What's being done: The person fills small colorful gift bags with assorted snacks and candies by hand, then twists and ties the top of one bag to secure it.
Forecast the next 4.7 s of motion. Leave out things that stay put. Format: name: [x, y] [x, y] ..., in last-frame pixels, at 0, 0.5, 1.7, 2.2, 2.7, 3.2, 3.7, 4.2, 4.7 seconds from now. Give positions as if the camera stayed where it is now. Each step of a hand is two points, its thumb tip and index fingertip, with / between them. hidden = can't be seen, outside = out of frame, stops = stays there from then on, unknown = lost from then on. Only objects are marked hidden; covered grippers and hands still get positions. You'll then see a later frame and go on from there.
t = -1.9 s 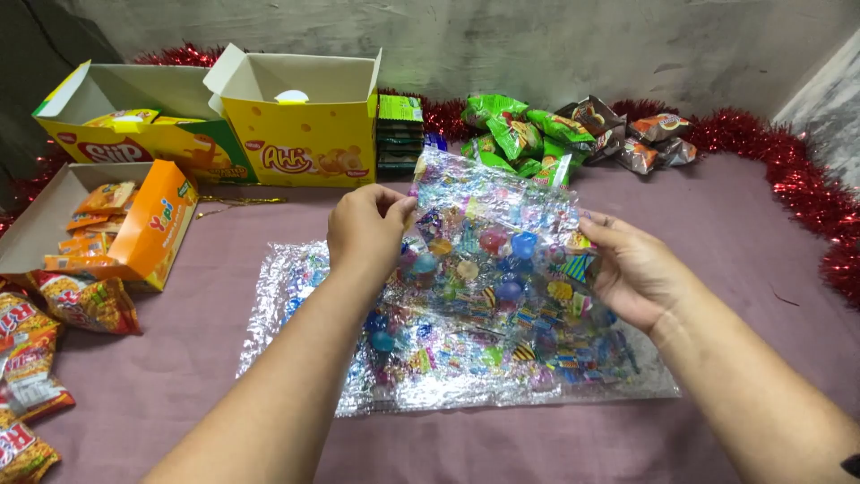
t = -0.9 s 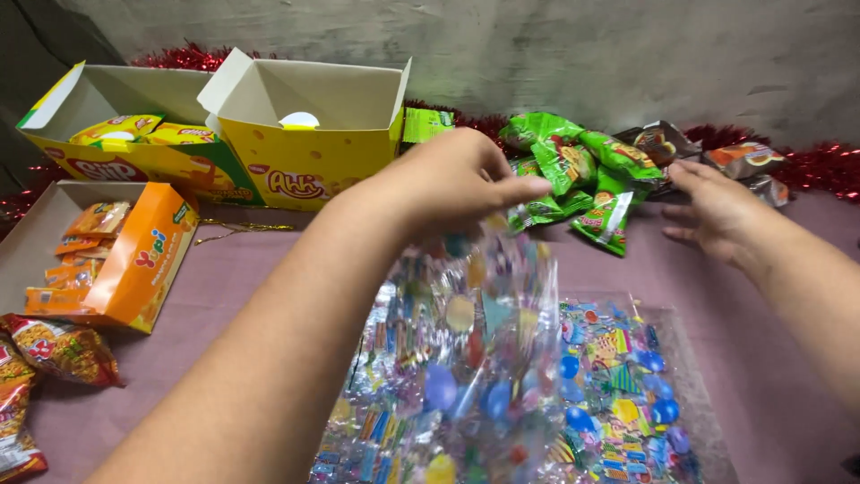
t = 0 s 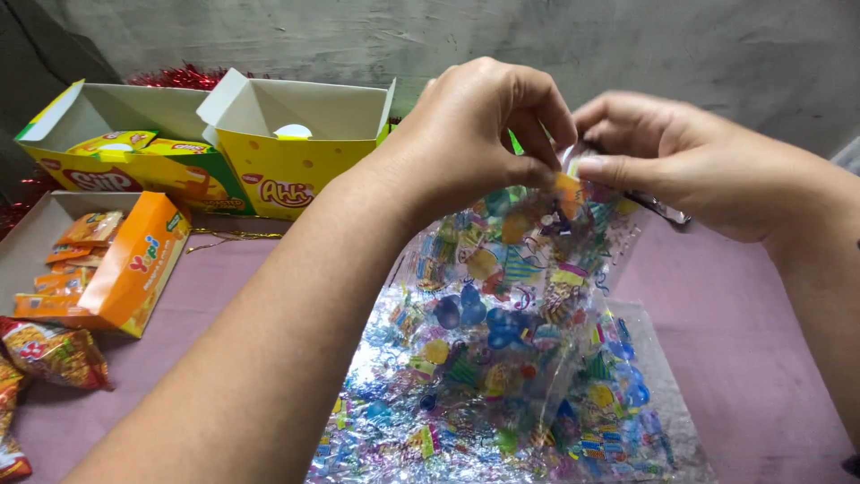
clear balloon-print gift bag: [517, 309] [534, 219] [527, 126] [520, 173] [476, 258] [500, 275] [525, 277] [521, 261] [558, 140]
brown and orange snack packet: [611, 181] [617, 223] [533, 179] [542, 258] [502, 298] [508, 318] [526, 324] [530, 317] [574, 224]
bright green snack packet: [589, 168] [589, 168] [589, 168] [589, 168] [589, 168] [596, 144] [602, 116] [464, 297] [492, 208]
left hand: [550, 196]/[567, 155] [515, 117]/[487, 139] [538, 2]/[488, 15] [445, 98]/[430, 131] [483, 183]/[474, 182] [509, 196]/[492, 199] [543, 194]/[530, 184] [555, 175]/[553, 166] [500, 109]/[386, 80]
right hand: [580, 168]/[552, 152] [627, 150]/[592, 172] [720, 37]/[736, 22] [571, 203]/[564, 162] [578, 211]/[567, 223] [611, 177]/[616, 150] [628, 111]/[640, 30] [628, 57]/[606, 41] [566, 230]/[556, 220]

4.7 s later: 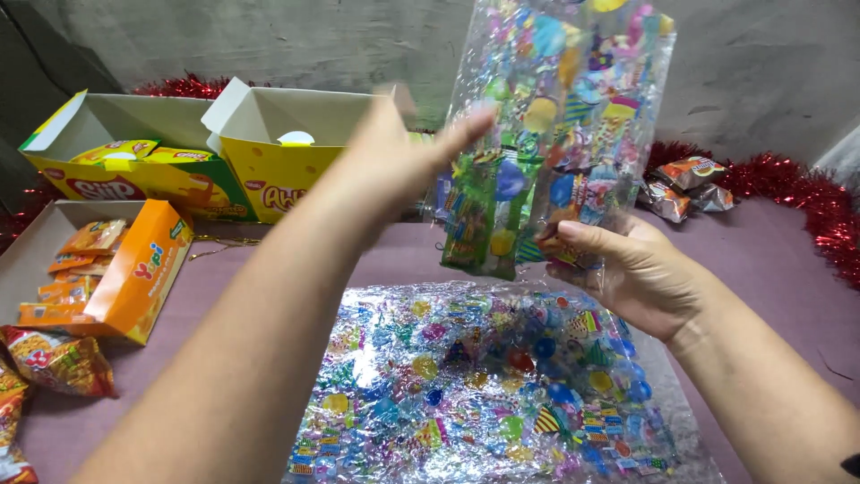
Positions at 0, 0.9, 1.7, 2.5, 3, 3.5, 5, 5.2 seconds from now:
clear balloon-print gift bag: [554, 141] [487, 227] [444, 295] [436, 275] [500, 205] [489, 207] [475, 206] [445, 276]
brown and orange snack packet: [571, 222] hidden [487, 337] [477, 313] hidden hidden [528, 272] [500, 331]
bright green snack packet: [490, 208] [512, 282] [435, 366] [412, 332] [458, 245] hidden [472, 280] [444, 335]
blue wrapped snack bar: hidden hidden [431, 184] [511, 130] [553, 141] [462, 181] [402, 267] [376, 318]
left hand: [498, 111]/[385, 85] [479, 273]/[473, 278] [403, 230]/[402, 227] [416, 187]/[414, 200] [522, 187]/[524, 156] [475, 277]/[444, 186] [437, 211]/[365, 133] [431, 209]/[404, 207]
right hand: [564, 229]/[554, 219] [549, 281]/[522, 263] [527, 224]/[504, 216] [552, 116]/[543, 100] [581, 136]/[576, 65] [489, 157]/[472, 134] [511, 295]/[486, 257] [504, 346]/[477, 328]

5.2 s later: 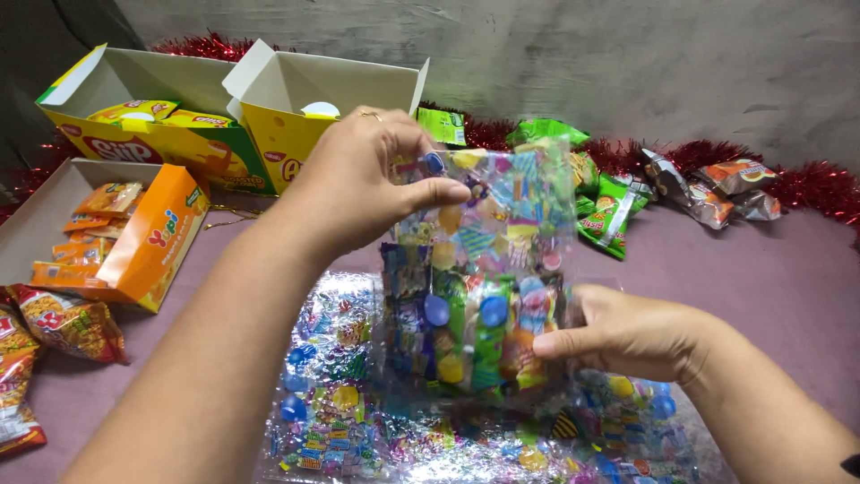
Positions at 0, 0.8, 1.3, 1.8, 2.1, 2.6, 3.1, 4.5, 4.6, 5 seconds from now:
clear balloon-print gift bag: [477, 269] [413, 270] [480, 247] [497, 244] [493, 249] [465, 228] [278, 313] [185, 246] [183, 254] [181, 242]
brown and orange snack packet: [532, 333] hidden hidden hidden hidden hidden [355, 391] hidden hidden hidden
bright green snack packet: [473, 333] [432, 319] [465, 300] hidden hidden hidden hidden hidden hidden hidden
blue wrapped snack bar: [406, 312] [364, 326] hidden hidden hidden hidden [146, 442] [11, 313] [3, 319] [5, 317]
flat dark green and white snack packet: [441, 126] [439, 113] [530, 29] [541, 144] [507, 220] [446, 355] [195, 463] outside outside outside
left hand: [470, 196]/[440, 192] [435, 178]/[403, 204] [533, 199]/[527, 176] [546, 193]/[514, 162] [550, 197]/[530, 175] [458, 162]/[394, 159] [194, 155]/[199, 186] [205, 141]/[202, 148] [205, 143]/[205, 149] [205, 140]/[200, 142]
right hand: [534, 348]/[502, 325] [486, 132]/[464, 111] [575, 23]/[573, 24] [550, 151]/[532, 148] [528, 195]/[524, 214] [519, 180]/[580, 202] [317, 191]/[329, 193] [387, 148]/[395, 152] [382, 145]/[389, 148] [378, 131]/[394, 140]

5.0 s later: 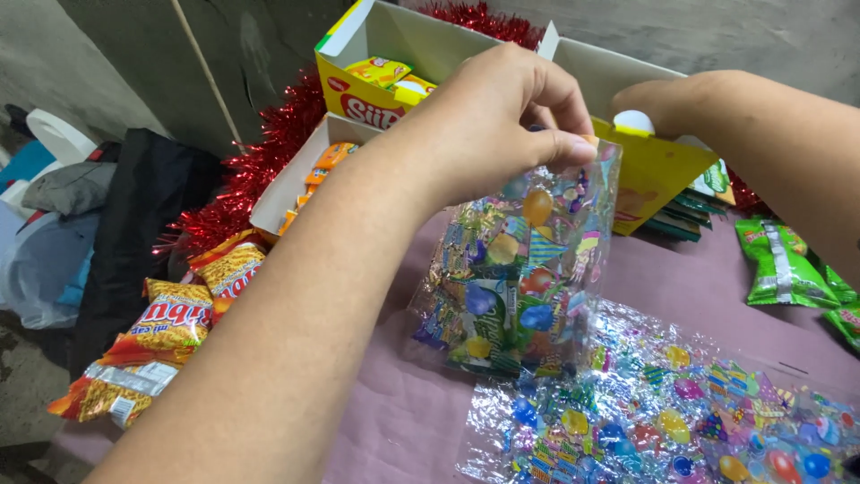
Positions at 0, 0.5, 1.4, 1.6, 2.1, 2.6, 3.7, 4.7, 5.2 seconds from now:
clear balloon-print gift bag: [521, 255] [549, 270] [549, 292] [580, 250] [565, 222] [581, 203] [585, 207] [569, 250] [571, 244]
blue wrapped snack bar: [434, 317] [454, 325] hidden hidden hidden hidden hidden hidden hidden
flat dark green and white snack packet: [486, 320] [508, 334] [495, 376] [520, 330] hidden hidden hidden hidden hidden
long yellow snack stick packet: hidden [678, 47] [552, 274] [575, 246] [543, 235] [569, 225] [575, 228] [551, 252] [567, 247]
yellow and green Siip packet: hidden hidden hidden hidden hidden hidden outside [618, 139] [597, 175]
left hand: [596, 161]/[588, 161] [634, 168]/[633, 176] [550, 161]/[511, 189] [598, 139]/[558, 156] [453, 38]/[442, 56] [410, 58]/[400, 62] [471, 41]/outside [555, 162]/[672, 115] [612, 188]/[558, 164]
right hand: [627, 146]/[630, 156] [778, 59]/[779, 64] [649, 214]/[658, 243] [703, 179]/[686, 165] [598, 222]/[596, 220] [626, 182]/[623, 179] [634, 190]/[628, 185] [624, 211]/[626, 204] [632, 203]/[632, 209]

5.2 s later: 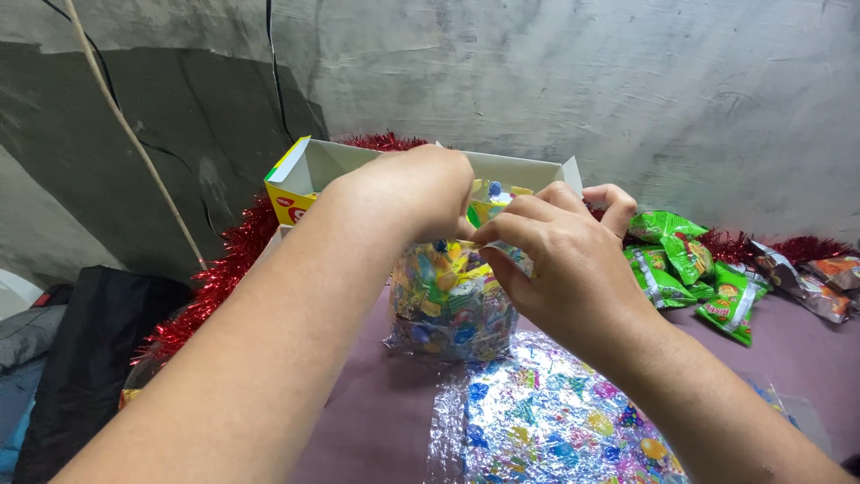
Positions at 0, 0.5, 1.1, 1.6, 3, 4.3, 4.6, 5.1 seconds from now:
clear balloon-print gift bag: [451, 282] [450, 287] [465, 301] [403, 325] [405, 368] [416, 352] [425, 339] [416, 340]
red and orange noodle snack packet: [298, 372] [298, 372] [298, 372] [299, 363] [408, 263] [421, 311] [420, 286] [419, 287]
left hand: [474, 242]/[438, 233] [511, 166]/[475, 226] [288, 253]/[317, 264] [334, 366]/[277, 350] [408, 282]/[434, 246] [469, 371]/[450, 288] [438, 336]/[422, 237] [420, 311]/[410, 303]
right hand: [482, 249]/[481, 252] [499, 261]/[478, 249] [492, 229]/[507, 230] [465, 304]/[461, 299] [444, 345]/[438, 334] [437, 356]/[444, 304] [425, 353]/[444, 299] [425, 371]/[437, 322]

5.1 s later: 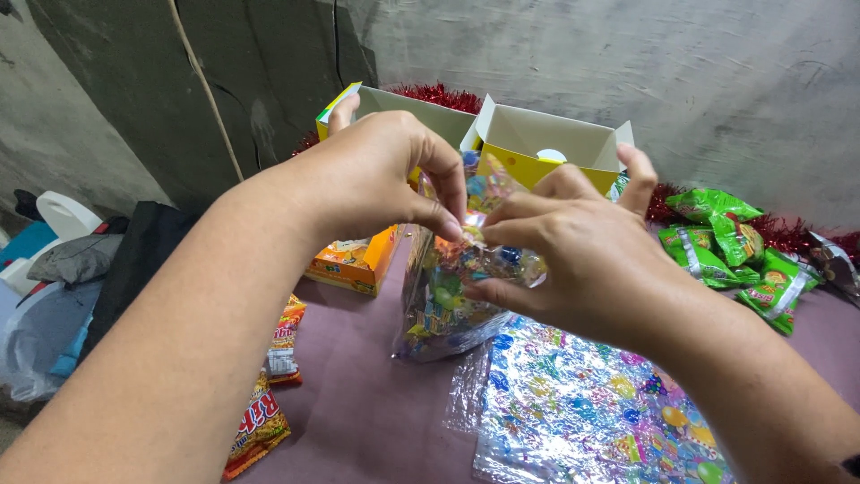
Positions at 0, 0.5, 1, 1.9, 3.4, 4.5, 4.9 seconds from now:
clear balloon-print gift bag: [460, 269] [459, 268] [461, 254] [458, 257] [462, 271] [775, 255] outside
small orange Yupi candy packet: hidden hidden hidden [393, 163] [473, 223] outside outside
left hand: [467, 240]/[458, 231] [480, 244]/[460, 236] [347, 240]/[349, 229] [396, 129]/[390, 131] [533, 144]/[488, 163] [813, 321]/[745, 213] outside
right hand: [466, 297]/[479, 257] [457, 309]/[473, 273] [469, 249]/[481, 245] [468, 264]/[472, 251] [471, 292]/[485, 255] [852, 319]/[704, 343] [850, 429]/[784, 368]

